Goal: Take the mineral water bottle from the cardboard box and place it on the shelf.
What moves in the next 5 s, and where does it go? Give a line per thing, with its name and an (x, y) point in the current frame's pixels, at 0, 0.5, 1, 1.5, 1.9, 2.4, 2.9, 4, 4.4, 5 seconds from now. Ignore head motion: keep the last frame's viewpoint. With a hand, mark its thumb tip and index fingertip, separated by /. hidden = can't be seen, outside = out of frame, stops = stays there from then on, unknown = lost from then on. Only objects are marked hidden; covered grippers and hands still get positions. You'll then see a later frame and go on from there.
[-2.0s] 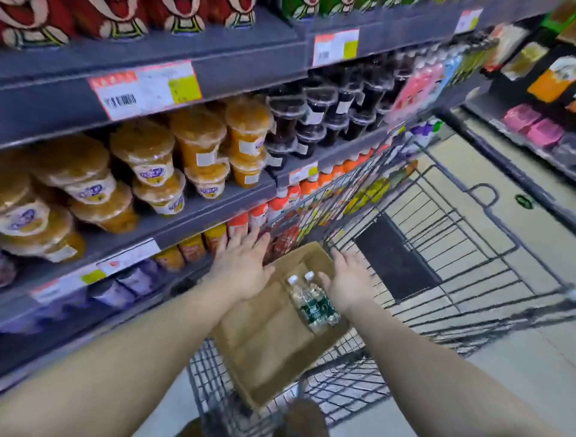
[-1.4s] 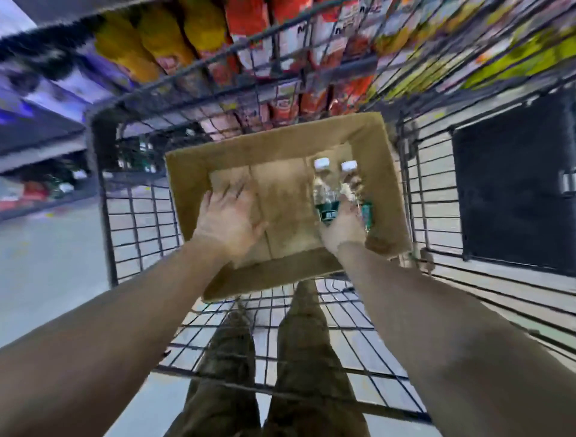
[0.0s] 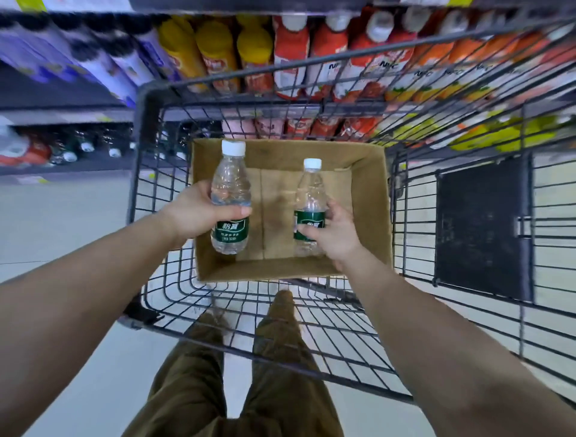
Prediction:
small green-label water bottle: (230, 198) outside hidden hidden hidden hidden hidden hidden hidden hidden
small green-label water bottle: (310, 205) outside hidden hidden hidden hidden hidden hidden hidden hidden
left hand: (253, 215)/(241, 194) outside unknown
right hand: (290, 228)/(316, 198) outside unknown

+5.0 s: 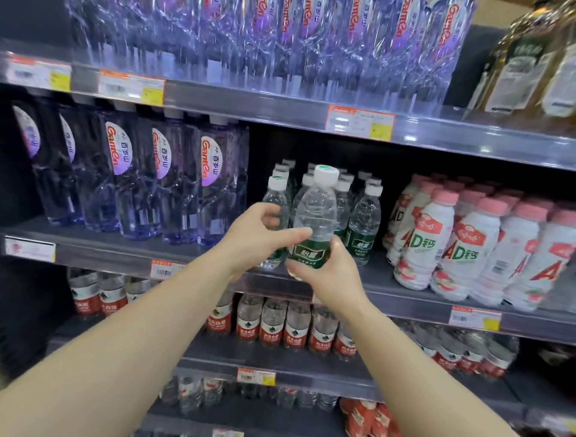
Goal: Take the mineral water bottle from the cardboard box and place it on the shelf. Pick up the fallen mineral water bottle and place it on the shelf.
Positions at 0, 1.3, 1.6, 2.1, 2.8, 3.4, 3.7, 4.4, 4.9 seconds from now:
small green-label water bottle: (314, 223) (303, 228) stops
left hand: (310, 232)/(284, 210) (278, 259)/(255, 240) (279, 255)/(255, 241) (281, 258)/(251, 239) outside/(64, 419) outside outside outside outside
right hand: (286, 259)/(311, 240) (286, 258)/(313, 244) (287, 258)/(312, 244) (289, 258)/(314, 243) (138, 391)/(160, 345) outside outside outside outside

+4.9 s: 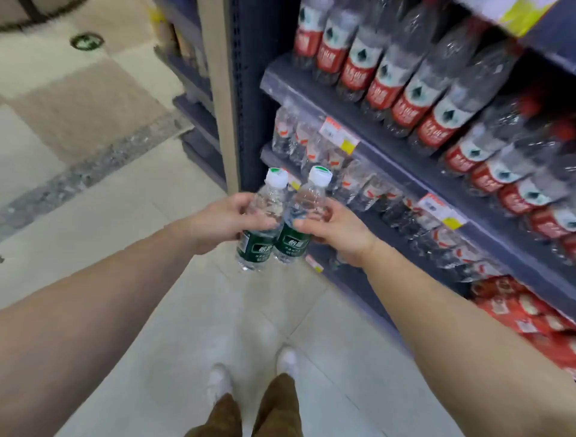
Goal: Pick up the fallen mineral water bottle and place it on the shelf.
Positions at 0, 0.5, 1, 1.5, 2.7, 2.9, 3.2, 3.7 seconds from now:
small green-label water bottle: (262, 220) outside outside outside outside outside outside outside
small green-label water bottle: (301, 214) outside outside outside outside stops
right hand: (299, 230)/(302, 213) outside outside outside outside outside outside outside

